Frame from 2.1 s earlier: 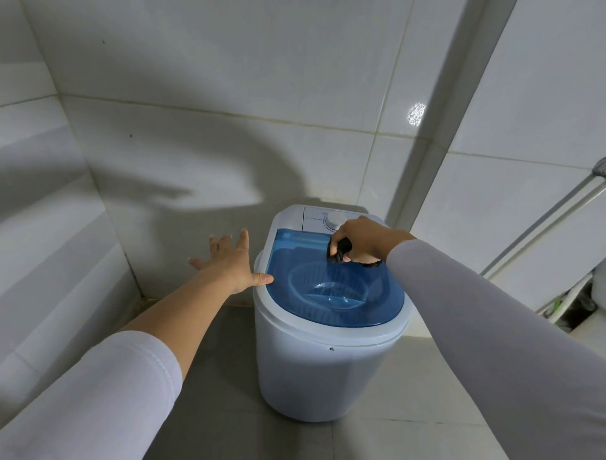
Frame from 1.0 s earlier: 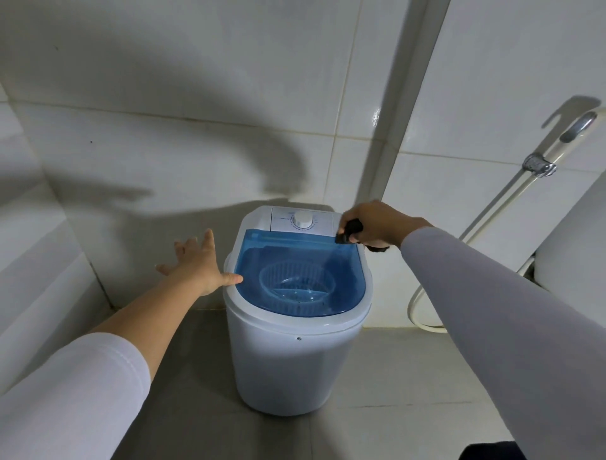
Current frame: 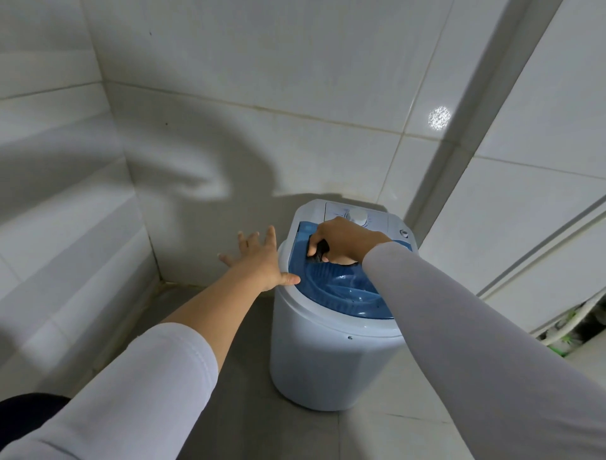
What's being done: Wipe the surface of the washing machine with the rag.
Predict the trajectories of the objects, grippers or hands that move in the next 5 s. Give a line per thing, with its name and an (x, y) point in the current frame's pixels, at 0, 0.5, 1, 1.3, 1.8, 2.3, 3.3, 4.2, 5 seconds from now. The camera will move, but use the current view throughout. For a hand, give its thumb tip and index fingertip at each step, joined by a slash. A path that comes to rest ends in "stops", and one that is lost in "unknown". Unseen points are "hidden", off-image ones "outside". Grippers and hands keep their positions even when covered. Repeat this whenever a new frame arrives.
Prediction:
dark gray rag: (322, 249) (346, 253) (378, 258) (405, 265) (428, 274) (381, 244) (322, 261) (370, 268) (413, 282)
right hand: (323, 250)/(308, 252) (354, 254)/(333, 258) (380, 263)/(365, 261) (406, 271)/(390, 270) (418, 283)/(411, 280) (378, 251)/(366, 244) (327, 263)/(309, 261) (374, 271)/(356, 270) (413, 288)/(397, 283)

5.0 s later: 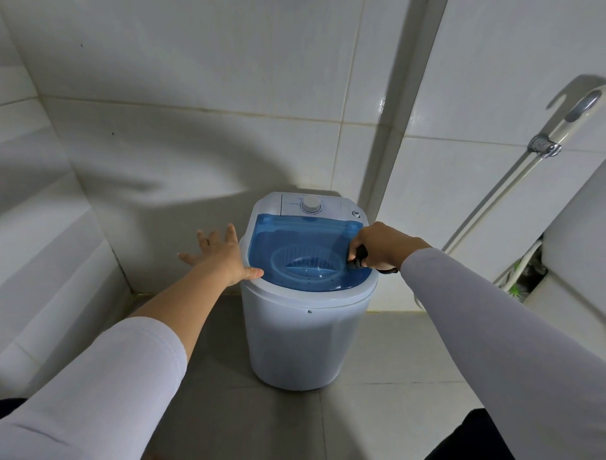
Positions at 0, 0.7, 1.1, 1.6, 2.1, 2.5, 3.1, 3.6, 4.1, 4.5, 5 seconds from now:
dark gray rag: (362, 254) (330, 224) (257, 249) (277, 253) (326, 254) (359, 260) (351, 244) (263, 250) (283, 268) (306, 272) (335, 275)
left hand: (262, 270)/(228, 222) (264, 272)/(219, 233) (265, 278)/(222, 232) (264, 278)/(223, 231) (264, 277)/(223, 231) (264, 276)/(223, 230) (266, 274)/(233, 230) (243, 256)/(234, 229) stops
right hand: (362, 259)/(349, 258) (327, 232)/(314, 227) (257, 251)/(244, 250) (277, 258)/(266, 259) (326, 258)/(313, 259) (359, 266)/(346, 265) (347, 253)/(336, 248) (262, 257)/(249, 251) (281, 276)/(267, 271) (305, 281)/(291, 278) (335, 281)/(320, 279)

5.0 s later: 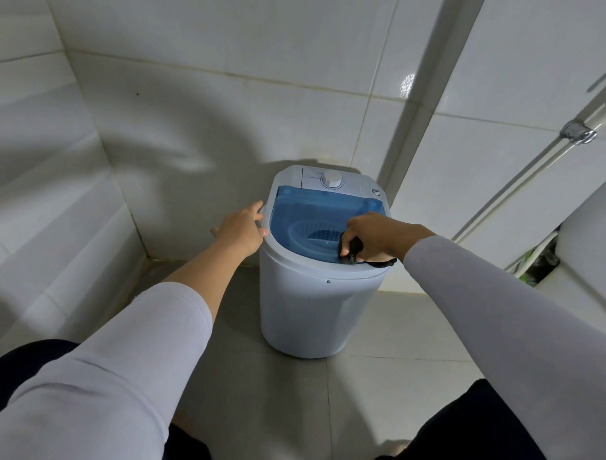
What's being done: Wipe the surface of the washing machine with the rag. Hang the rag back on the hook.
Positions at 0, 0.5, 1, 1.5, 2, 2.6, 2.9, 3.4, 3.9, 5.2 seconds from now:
dark gray rag: (356, 248) (371, 253) (398, 237) (345, 230) (340, 223) (322, 228) (327, 233) (350, 236) (364, 200) (276, 92)
left hand: (266, 225)/(260, 198) (265, 225)/(260, 198) (265, 224)/(263, 196) (287, 226)/(272, 198) (280, 229)/(261, 199) (281, 227)/(262, 197) (281, 226)/(263, 195) (282, 227)/(264, 196) (313, 192)/(314, 176) (292, 39)/(302, 34)
right hand: (356, 254)/(340, 252) (373, 257)/(356, 256) (392, 246)/(387, 240) (343, 240)/(334, 229) (341, 232)/(338, 204) (324, 239)/(317, 227) (336, 232)/(317, 232) (353, 222)/(339, 228) (357, 191)/(348, 184) (311, 46)/(296, 34)

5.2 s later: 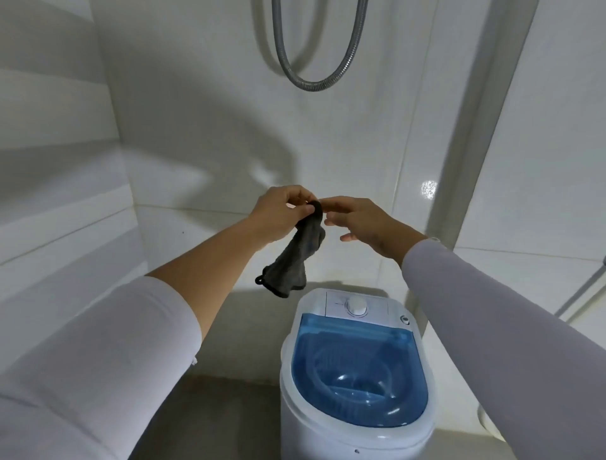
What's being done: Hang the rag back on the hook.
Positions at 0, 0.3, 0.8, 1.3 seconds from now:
dark gray rag: (296, 251) (272, 256) (230, 182) outside
left hand: (310, 209)/(318, 208) (264, 216)/(269, 212) (218, 146)/(218, 153) outside
right hand: (327, 214)/(314, 203) (277, 217)/(277, 222) (234, 140)/(235, 145) outside

